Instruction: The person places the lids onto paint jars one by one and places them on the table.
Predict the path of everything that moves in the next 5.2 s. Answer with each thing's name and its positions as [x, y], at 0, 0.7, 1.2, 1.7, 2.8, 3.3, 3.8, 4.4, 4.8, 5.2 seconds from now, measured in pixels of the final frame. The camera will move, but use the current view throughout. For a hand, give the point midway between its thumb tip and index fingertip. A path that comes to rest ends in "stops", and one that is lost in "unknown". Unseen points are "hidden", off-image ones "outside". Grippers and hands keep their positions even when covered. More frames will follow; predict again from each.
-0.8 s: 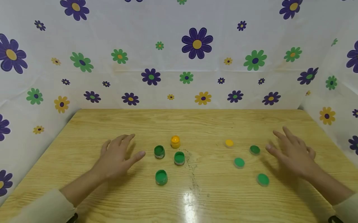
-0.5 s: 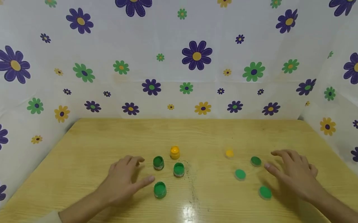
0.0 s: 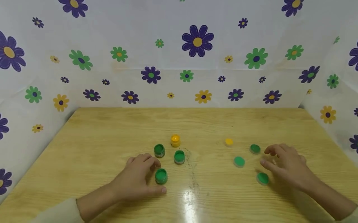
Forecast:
green paint jar: [161, 177] [161, 178] [166, 181] [171, 183] [183, 187] [191, 188] [196, 190] [196, 188] stops
green jar lid: [263, 178] [264, 178] [264, 178] [258, 173] [230, 177] [220, 181] [214, 179] [213, 176] [212, 179] [210, 176]
left hand: [160, 174] [159, 176] [162, 178] [167, 181] [178, 184] [185, 186] [189, 186] [186, 185] stops
right hand: [251, 154] [247, 170] [250, 175] [245, 170] [222, 175] [212, 179] [207, 177] [205, 173] [204, 175] [201, 175]

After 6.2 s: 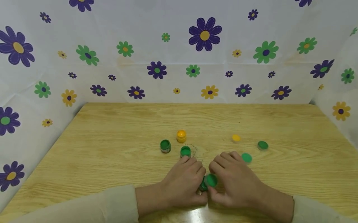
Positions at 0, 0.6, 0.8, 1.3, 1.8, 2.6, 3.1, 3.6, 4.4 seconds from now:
green paint jar: [204, 185] [204, 184] [204, 184] [204, 182] [206, 178] stops
green jar lid: [211, 180] [209, 180] [209, 180] [207, 177] [208, 174] stops
left hand: [195, 182] [197, 181] [196, 180] [197, 177] [199, 172] [199, 174] [199, 173] [198, 171] [199, 174]
right hand: [204, 177] [201, 177] [201, 177] [198, 174] [201, 169] stops

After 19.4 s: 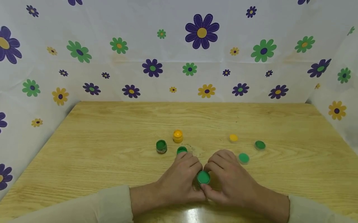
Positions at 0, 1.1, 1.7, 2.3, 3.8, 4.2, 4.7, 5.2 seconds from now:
green paint jar: [202, 181] [229, 175] [274, 161] [280, 157] stops
green jar lid: [203, 178] [231, 171] [276, 157] [282, 153] stops
green paint jar: [181, 151] [181, 151] [182, 154] [183, 154] [195, 184] [194, 180] stops
light green jar lid: [243, 159] [243, 159] [243, 159] [243, 159] [243, 159] [240, 161] [220, 169] [205, 171]
left hand: [196, 179] [179, 157] [174, 153] [174, 153] [187, 179] [187, 175] stops
right hand: [197, 174] [222, 168] [264, 156] [270, 152] [232, 156] [230, 157] [212, 166] [198, 168]

